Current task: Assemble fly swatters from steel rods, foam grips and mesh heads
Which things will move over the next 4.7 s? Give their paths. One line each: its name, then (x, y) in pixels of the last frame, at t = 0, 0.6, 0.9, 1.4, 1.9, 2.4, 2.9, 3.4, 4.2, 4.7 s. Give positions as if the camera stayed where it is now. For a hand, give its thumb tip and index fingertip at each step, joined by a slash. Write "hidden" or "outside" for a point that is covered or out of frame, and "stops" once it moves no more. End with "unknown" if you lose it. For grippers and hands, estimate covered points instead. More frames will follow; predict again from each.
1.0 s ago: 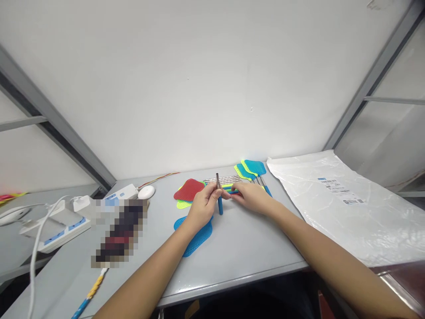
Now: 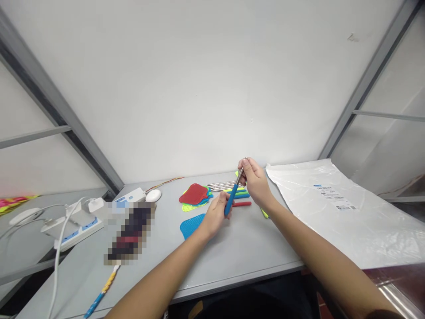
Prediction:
steel rod with blue foam grip: (234, 190) (241, 205) (240, 207) (237, 211) (253, 206) (264, 206) (259, 204) (262, 212) (260, 211) (235, 196)
left hand: (225, 192)/(234, 205) (224, 194)/(239, 213) (211, 190)/(230, 206) (205, 189)/(228, 204) (235, 198)/(239, 210) (248, 221)/(238, 229) (249, 225)/(242, 233) (254, 234)/(242, 245) (259, 238)/(255, 256) (219, 188)/(222, 195)
right hand: (244, 161)/(240, 171) (255, 176)/(249, 185) (258, 187)/(252, 198) (259, 183)/(252, 202) (277, 184)/(271, 197) (281, 185)/(279, 194) (262, 194)/(254, 200) (264, 200)/(258, 211) (260, 199)/(256, 211) (232, 197)/(236, 211)

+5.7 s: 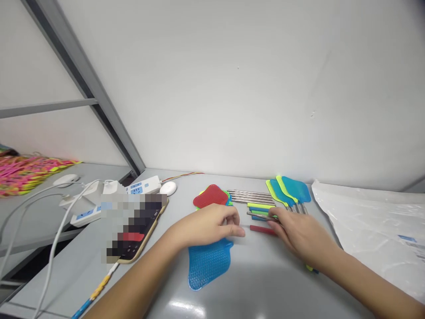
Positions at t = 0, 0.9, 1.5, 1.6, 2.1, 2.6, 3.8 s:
steel rod with blue foam grip: (269, 219) (261, 246) (260, 246) (261, 246) (265, 242) (262, 244) (262, 248)
blue mesh swatter head: (209, 259) (213, 273) (211, 269) (213, 274) (215, 279) (216, 280) (211, 273)
left hand: (245, 233)/(238, 233) (235, 262)/(228, 241) (236, 260)/(223, 236) (237, 263)/(225, 239) (238, 265)/(229, 242) (237, 270)/(233, 249) (232, 270)/(236, 242)
right hand: (269, 226)/(271, 224) (273, 248)/(264, 244) (271, 249)/(264, 245) (270, 251)/(263, 245) (273, 246)/(265, 240) (275, 246)/(265, 244) (271, 249)/(264, 247)

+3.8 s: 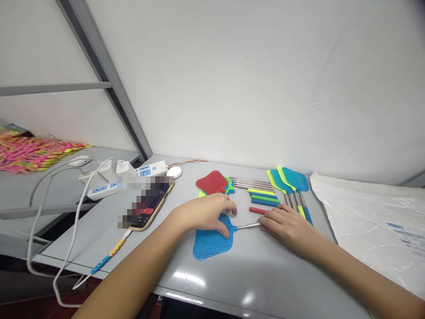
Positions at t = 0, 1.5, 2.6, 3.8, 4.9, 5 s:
steel rod with blue foam grip: (259, 224) (262, 219) (275, 205) (258, 210) (271, 202) (270, 201)
blue mesh swatter head: (213, 237) (215, 232) (230, 195) (225, 164) (220, 187) (222, 188)
left hand: (231, 238)/(236, 218) (234, 214)/(238, 219) (232, 177)/(229, 165) (238, 172)/(247, 174) (198, 149)/(215, 151) (205, 153)/(224, 158)
right hand: (267, 225)/(261, 224) (271, 221)/(261, 216) (276, 211)/(272, 206) (267, 225)/(260, 227) (281, 204)/(279, 205) (281, 205)/(278, 206)

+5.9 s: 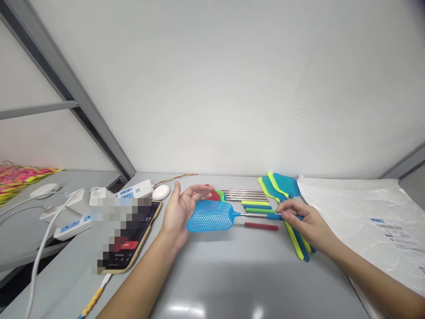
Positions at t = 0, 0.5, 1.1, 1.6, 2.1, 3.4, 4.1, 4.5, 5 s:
steel rod with blue foam grip: (268, 216) (272, 195) (267, 197) (255, 213) (251, 215) (295, 240) (264, 229) (255, 227) (243, 212)
blue mesh swatter head: (211, 216) (223, 184) (216, 182) (199, 198) (188, 197) (254, 180) (202, 172) (186, 168) (174, 178)
left hand: (184, 181)/(206, 188) (213, 192)/(207, 184) (207, 192)/(201, 184) (220, 202)/(229, 211) (200, 196)/(205, 195) (262, 191)/(274, 203) (250, 212)/(260, 220) (231, 203)/(240, 209) (232, 202)/(233, 205)
right hand: (280, 212)/(277, 215) (286, 194)/(289, 199) (285, 200)/(286, 202) (272, 221)/(274, 221) (273, 227)/(273, 226) (274, 206)/(277, 226) (265, 223)/(273, 246) (263, 227)/(269, 253) (274, 216)/(264, 213)

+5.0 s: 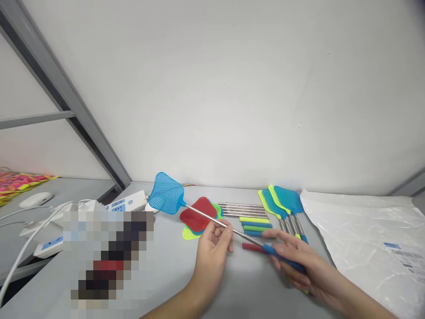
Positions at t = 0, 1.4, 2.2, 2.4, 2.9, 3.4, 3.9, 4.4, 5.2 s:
steel rod with blue foam grip: (240, 235) (234, 229) (230, 215) (227, 222) (224, 217) (224, 218) (230, 228) (243, 235) (257, 241)
blue mesh swatter head: (167, 194) (146, 227) (127, 206) (118, 212) (98, 215) (103, 210) (87, 234) (115, 231) (119, 231)
left hand: (229, 224)/(230, 226) (224, 222)/(228, 246) (193, 202)/(197, 226) (209, 210)/(213, 237) (200, 205)/(201, 231) (208, 206)/(206, 232) (221, 215)/(220, 243) (230, 221)/(228, 251) (234, 226)/(231, 253)
right hand: (275, 243)/(265, 237) (285, 221)/(292, 240) (295, 214)/(304, 237) (290, 218)/(299, 241) (298, 212)/(308, 237) (294, 214)/(306, 237) (294, 217)/(304, 242) (284, 226)/(301, 251) (281, 233)/(297, 261)

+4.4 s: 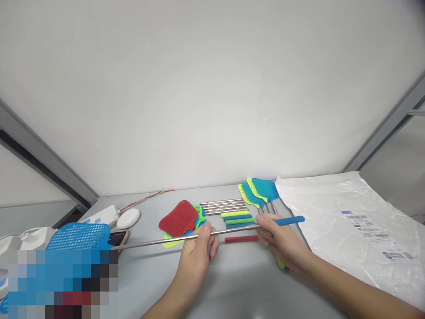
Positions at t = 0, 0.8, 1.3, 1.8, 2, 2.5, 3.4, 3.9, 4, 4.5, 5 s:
steel rod with blue foam grip: (220, 232) (234, 235) (237, 219) (239, 222) (227, 222) (227, 231) (210, 223) (203, 215) (205, 219) (206, 222) (191, 209)
blue mesh swatter head: (63, 261) (69, 260) (55, 238) (58, 228) (31, 219) (27, 219) (19, 218) hidden hidden hidden outside
left hand: (207, 221)/(207, 252) (211, 225)/(210, 253) (192, 212)/(189, 237) (183, 209)/(181, 234) (168, 205)/(168, 230) (208, 223)/(206, 252) (198, 214)/(195, 238) (179, 204)/(179, 229) (187, 208)/(188, 234) (196, 210)/(190, 236) (141, 201)/(149, 214)
right hand: (257, 215)/(274, 235) (255, 222)/(270, 245) (264, 209)/(274, 232) (260, 214)/(275, 235) (264, 213)/(278, 237) (258, 216)/(272, 238) (263, 211)/(276, 234) (272, 200)/(284, 223) (271, 202)/(284, 226) (271, 199)/(285, 218) (285, 188)/(290, 204)

